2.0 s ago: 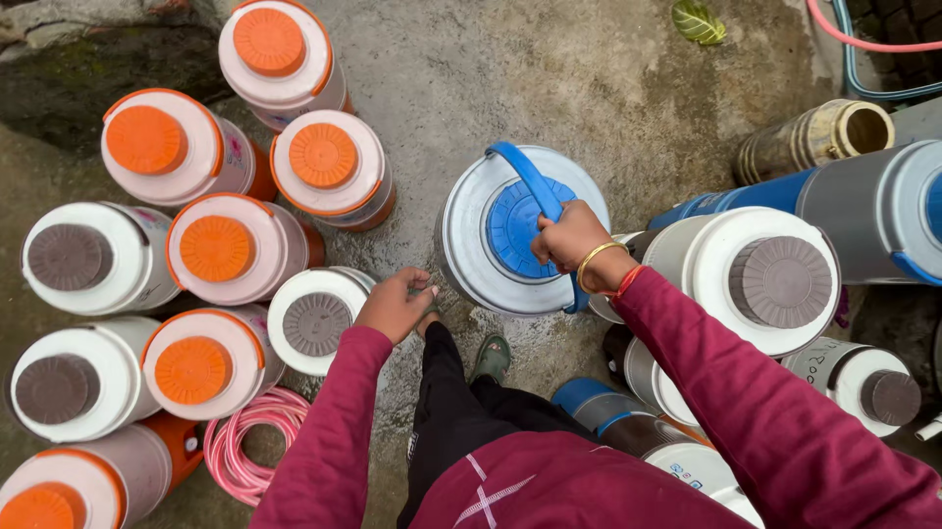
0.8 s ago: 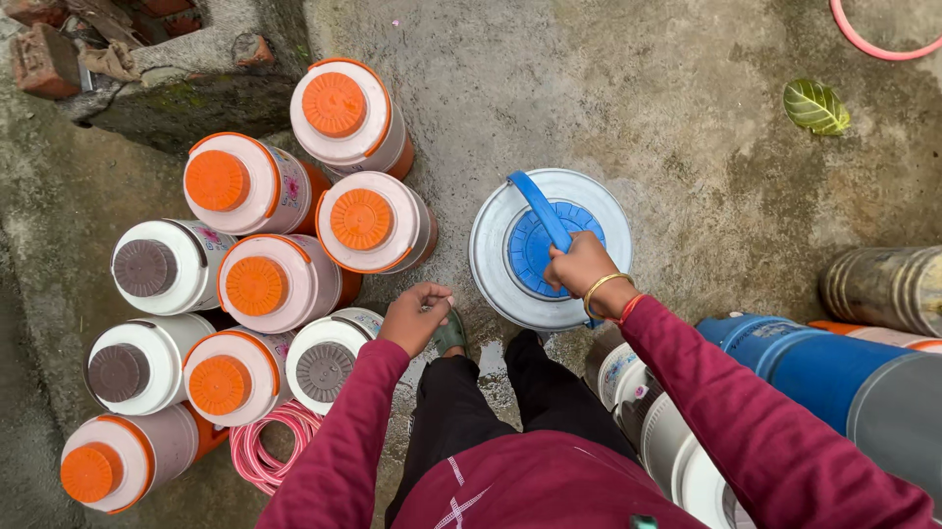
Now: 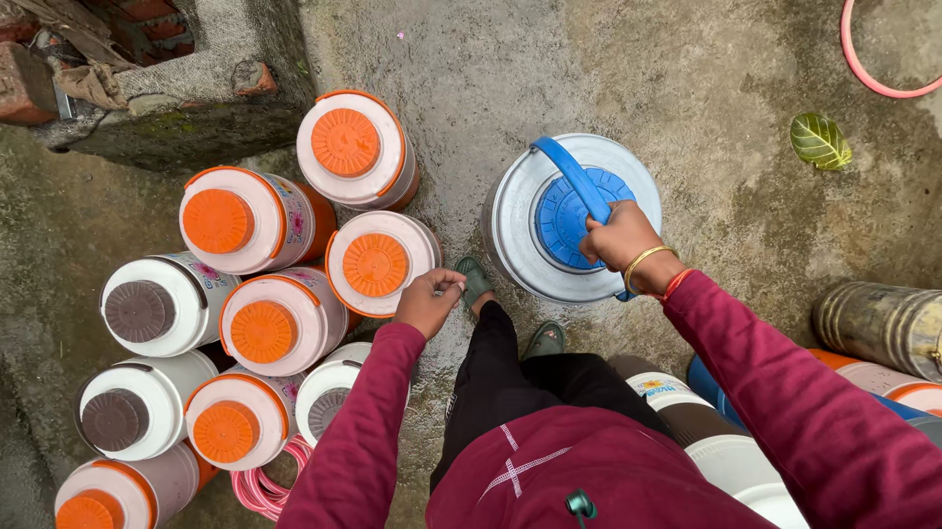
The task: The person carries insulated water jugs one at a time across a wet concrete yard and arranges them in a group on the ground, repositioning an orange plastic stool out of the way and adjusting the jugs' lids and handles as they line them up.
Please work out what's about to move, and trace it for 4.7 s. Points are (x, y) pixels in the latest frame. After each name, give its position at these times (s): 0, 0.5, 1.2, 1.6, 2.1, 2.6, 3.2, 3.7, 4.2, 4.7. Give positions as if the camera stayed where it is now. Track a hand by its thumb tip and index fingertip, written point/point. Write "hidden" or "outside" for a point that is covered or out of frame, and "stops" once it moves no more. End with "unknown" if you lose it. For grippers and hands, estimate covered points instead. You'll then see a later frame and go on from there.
grey water jug with blue lid and handle: (570, 219) (575, 148) (601, 67) (577, 14) outside (510, 19) (472, 98) (464, 124) (461, 123) (461, 116)
left hand: (460, 287)/(462, 282) (461, 249)/(459, 244) (497, 225)/(491, 220) (486, 179)/(483, 178) (498, 173)/(492, 170) (584, 186)/(575, 189) (586, 200)/(580, 202) (578, 194)/(572, 195) (579, 198)/(572, 199) (568, 190)/(561, 191)
right hand: (587, 249)/(598, 233) (589, 187)/(603, 169) (611, 110)/(619, 92) (616, 47)/(623, 25) (588, 18)/outside (546, 12)/outside (505, 77)/(495, 64) (492, 103)/(483, 91) (473, 113)/(481, 101) (477, 51)/(445, 46)

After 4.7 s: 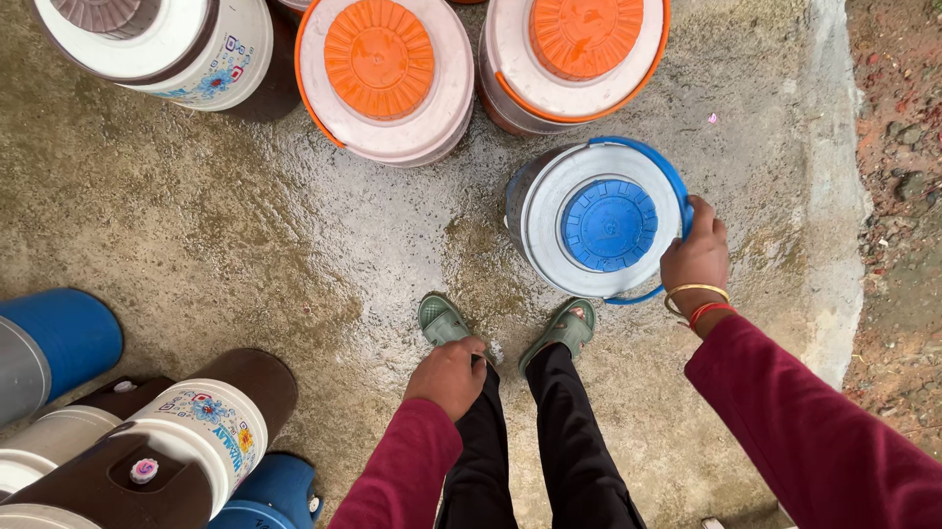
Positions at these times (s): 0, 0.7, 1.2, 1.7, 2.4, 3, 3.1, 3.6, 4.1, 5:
left hand: (481, 365)/(481, 351) (499, 363)/(492, 332) (379, 390)/(331, 313) outside outside outside outside outside outside outside
right hand: (681, 241)/(695, 196) (640, 244)/(659, 214) (488, 353)/(479, 314) (39, 474)/(35, 397) outside outside outside outside unknown

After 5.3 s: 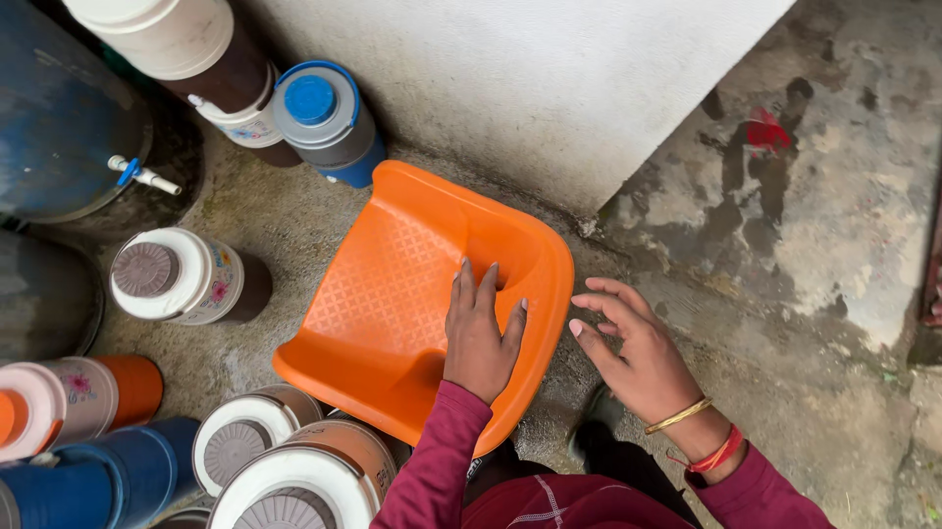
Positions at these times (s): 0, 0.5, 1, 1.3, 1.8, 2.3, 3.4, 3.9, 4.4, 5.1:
left hand: (520, 308)/(490, 266) (534, 224)/(488, 204) (496, 213)/(449, 206) (438, 208)/(393, 209) (379, 204)/(337, 218) (382, 210)/(341, 234) (339, 177)/(306, 193) (325, 151)/(296, 164) (315, 154)/(288, 168) (309, 151)/(277, 164)
right hand: (579, 330)/(577, 300) (604, 179)/(590, 164) (531, 182)/(515, 172) (496, 168)/(482, 161) (405, 137)/(392, 134) (363, 162)/(349, 163) (322, 117)/(319, 94) (322, 109)/(347, 83) (318, 104)/(338, 96) (297, 95)/(309, 98)

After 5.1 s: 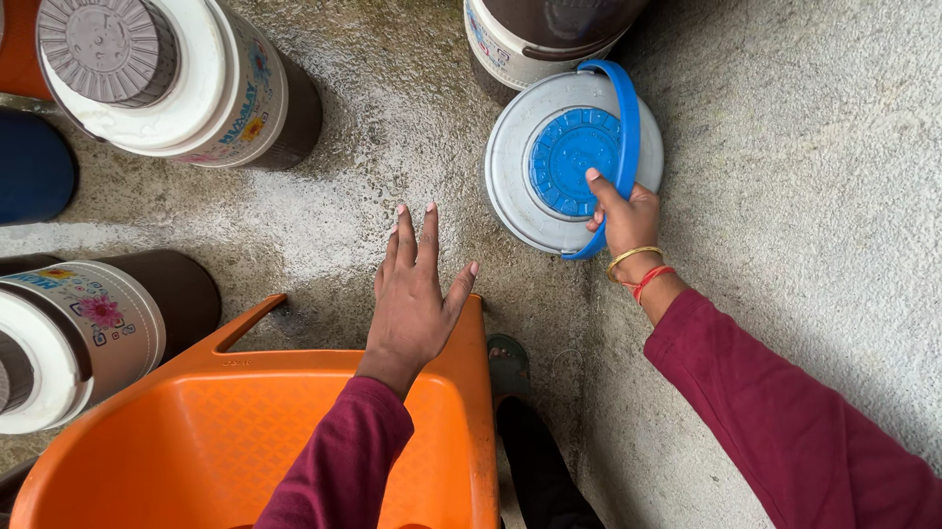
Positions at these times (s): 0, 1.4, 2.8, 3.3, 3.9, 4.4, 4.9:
grey water jug with blue lid and handle: (574, 163) (548, 207) outside outside hidden outside outside
left hand: (476, 264)/(428, 204) (437, 301)/(384, 230) outside outside unknown
right hand: (587, 158)/(591, 182) (548, 229)/(590, 220) unknown

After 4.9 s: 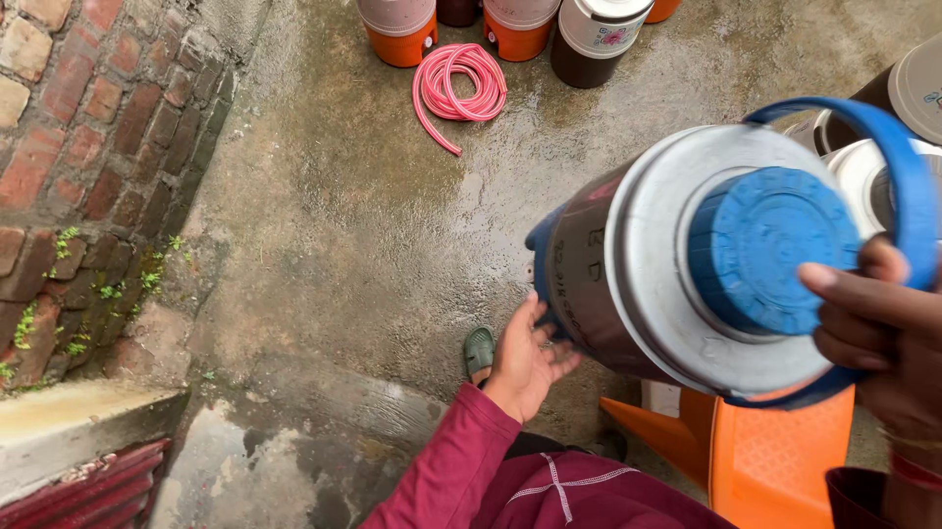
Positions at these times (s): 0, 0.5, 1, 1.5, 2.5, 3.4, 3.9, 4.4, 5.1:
grey water jug with blue lid and handle: (704, 264) (567, 223) (595, 194) (626, 108) outside outside outside outside outside
left hand: (528, 303)/(540, 309) (535, 213)/(549, 206) (577, 147)/(601, 167) (621, 46)/(642, 73) (577, 33)/(579, 44) outside outside outside outside
right hand: (797, 283)/(850, 290) (572, 252)/(598, 245) (598, 242)/(615, 246) (612, 151)/(629, 138) (725, 34)/(749, 24) outside outside outside outside

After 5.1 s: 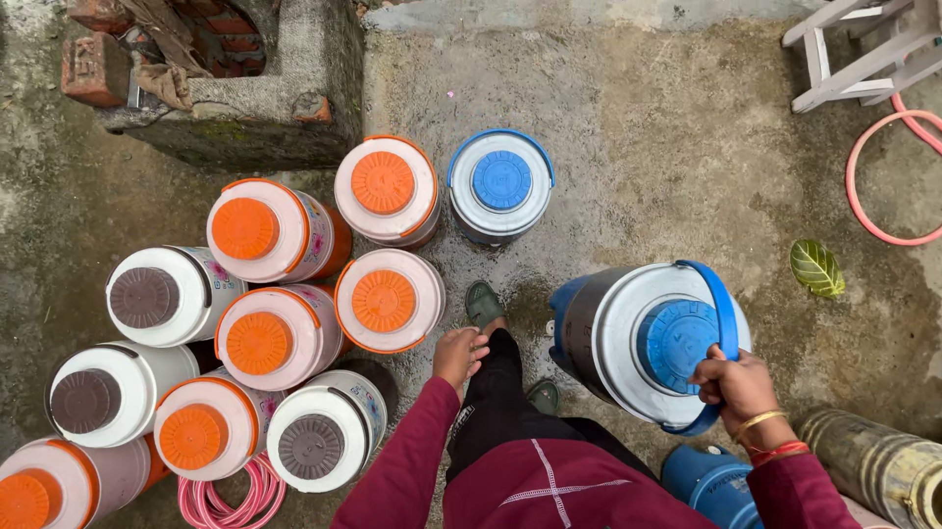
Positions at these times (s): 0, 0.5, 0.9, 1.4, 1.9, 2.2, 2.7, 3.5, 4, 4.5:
grey water jug with blue lid and handle: (651, 342) (664, 267) (661, 238) (637, 202) (612, 190) (607, 187) (607, 187) (607, 187) hidden hidden
left hand: (472, 322)/(476, 321) (469, 292)/(469, 293) (535, 341)/(527, 341) (567, 358)/(559, 356) (574, 348)/(566, 348) (579, 347)/(572, 347) (588, 334)/(581, 333) (567, 355)/(552, 348) (470, 415)/(459, 409) outside
right hand: (699, 374)/(719, 361) (708, 289)/(731, 277) (674, 245)/(692, 242) (661, 218)/(663, 209) (638, 212)/(650, 202) (624, 200)/(636, 194) (668, 165)/(660, 151) (684, 296)/(672, 293) (481, 338)/(473, 333) (374, 458)/(371, 449)

